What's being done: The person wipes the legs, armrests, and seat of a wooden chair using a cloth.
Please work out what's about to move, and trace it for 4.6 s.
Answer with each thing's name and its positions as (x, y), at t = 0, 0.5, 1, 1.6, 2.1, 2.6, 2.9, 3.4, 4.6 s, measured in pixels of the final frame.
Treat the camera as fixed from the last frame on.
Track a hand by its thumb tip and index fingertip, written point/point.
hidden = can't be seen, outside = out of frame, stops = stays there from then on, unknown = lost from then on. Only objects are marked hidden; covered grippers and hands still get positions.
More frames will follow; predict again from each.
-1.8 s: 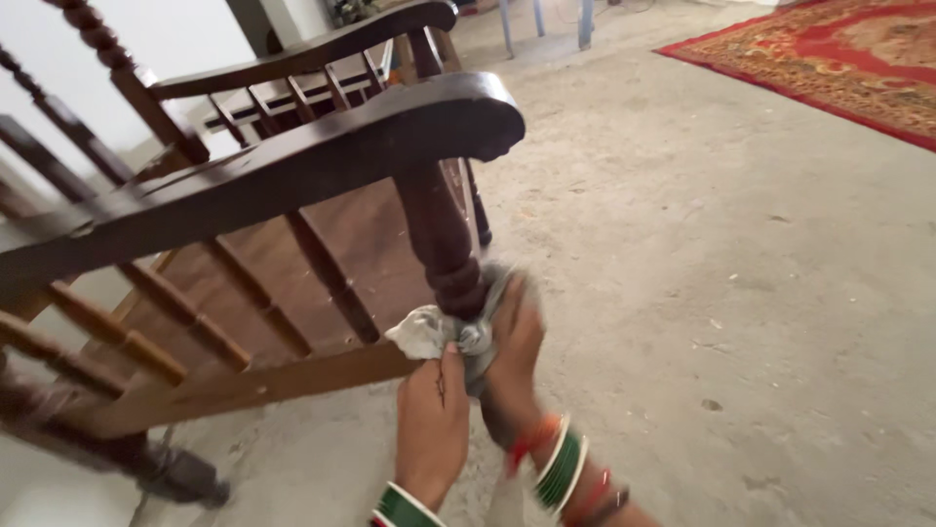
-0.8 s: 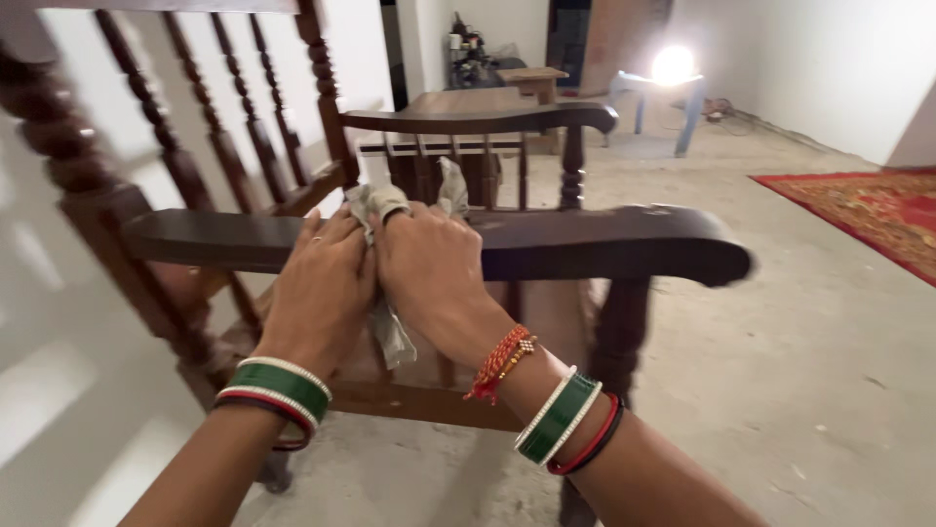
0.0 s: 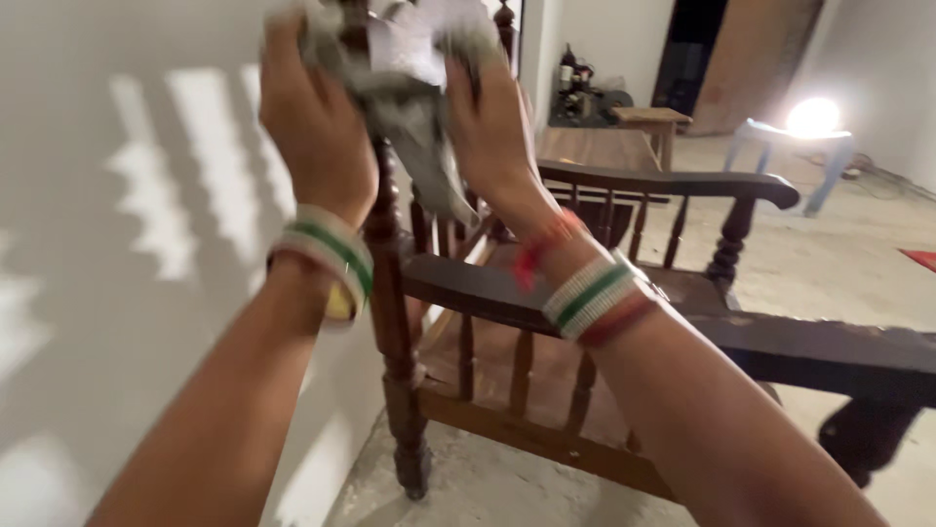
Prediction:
grey cloth: (395, 110) (385, 139) (401, 48) (416, 196) (408, 131) (402, 126) (422, 214) (413, 273) (371, 297)
left hand: (313, 57)/(318, 38) (384, 167)/(379, 155) (405, 33)/(316, 29) (428, 193)/(368, 193) (375, 132)/(372, 159) (393, 137)/(362, 132) (422, 204)/(374, 197) (404, 259)/(396, 281) (348, 304)/(324, 271)
right hand: (450, 68)/(453, 72) (388, 198)/(377, 153) (391, 93)/(402, 62) (391, 234)/(407, 217) (406, 180)/(400, 115) (405, 182)/(405, 149) (407, 246)/(413, 237) (420, 290)/(428, 272) (389, 324)/(417, 309)

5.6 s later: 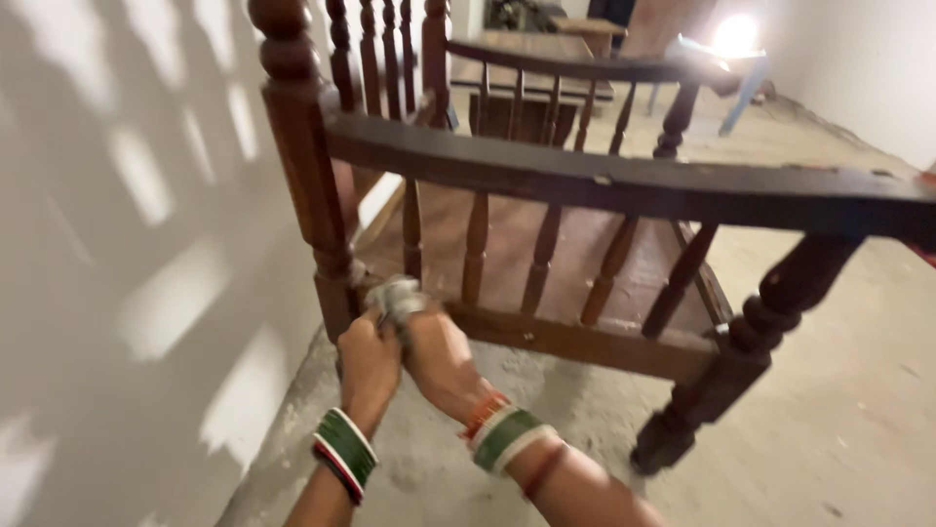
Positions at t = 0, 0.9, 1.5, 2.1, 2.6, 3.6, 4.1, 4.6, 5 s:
grey cloth: (395, 303) (408, 246) (474, 215) (475, 218) (499, 213) (562, 215) outside outside outside
left hand: (388, 315)/(389, 319) (390, 259)/(380, 247) (461, 226)/(431, 191) (470, 256)/(456, 213) (502, 128)/(487, 160) (600, 242)/(543, 226) outside outside outside
right hand: (407, 332)/(392, 307) (394, 265)/(401, 251) (451, 256)/(453, 218) (486, 260)/(488, 213) (499, 176)/(504, 197) (611, 256)/(607, 264) outside outside outside

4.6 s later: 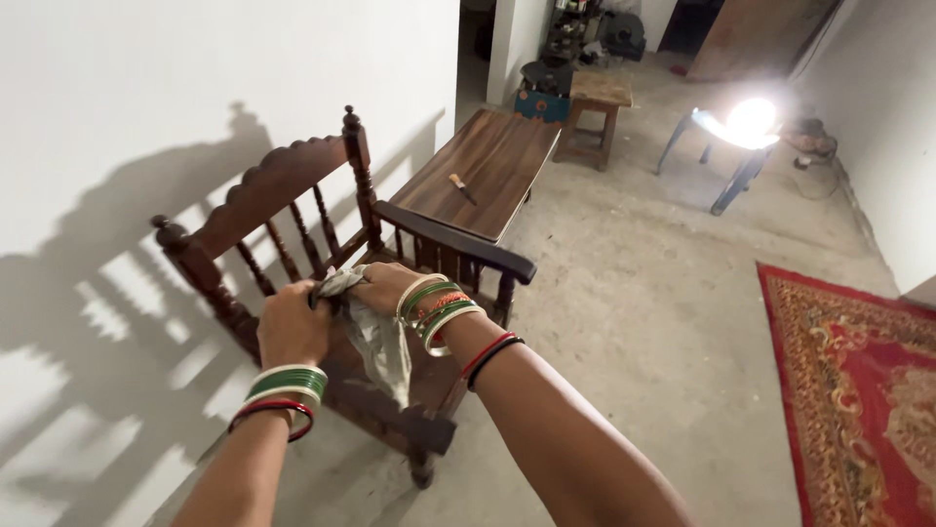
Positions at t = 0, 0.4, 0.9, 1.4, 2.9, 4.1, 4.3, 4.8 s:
grey cloth: (369, 325) (438, 234) (405, 190) (404, 238) (359, 290) (398, 362) (427, 362) (457, 313)
left hand: (324, 298)/(320, 284) (391, 214)/(395, 214) (354, 183)/(354, 186) (362, 231)/(353, 253) (366, 315)/(346, 309) (417, 400)/(389, 396) (457, 392)/(437, 386) (458, 338)/(458, 340)
right hand: (347, 290)/(355, 291) (429, 225)/(421, 221) (423, 140)/(420, 160) (425, 207)/(436, 212) (368, 309)/(353, 297) (423, 387)/(403, 380) (458, 374)/(439, 363) (456, 329)/(455, 328)

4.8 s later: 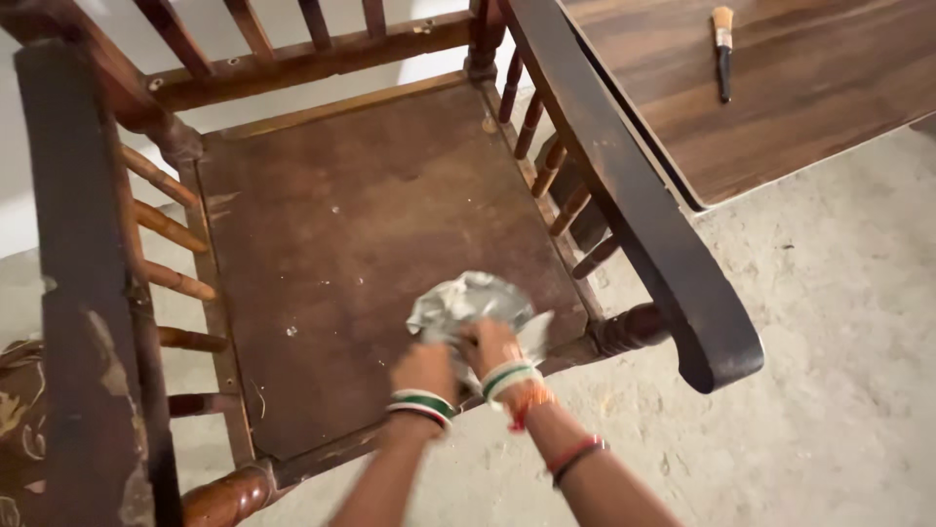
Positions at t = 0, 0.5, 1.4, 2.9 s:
grey cloth: (475, 315) (366, 183) (269, 177) (460, 288)
left hand: (442, 359)/(441, 360) (416, 224)/(401, 183) (292, 218)/(259, 201) (455, 307)/(445, 294)
right hand: (451, 342)/(454, 335) (388, 260)/(383, 209) (297, 234)/(273, 196) (462, 313)/(458, 276)

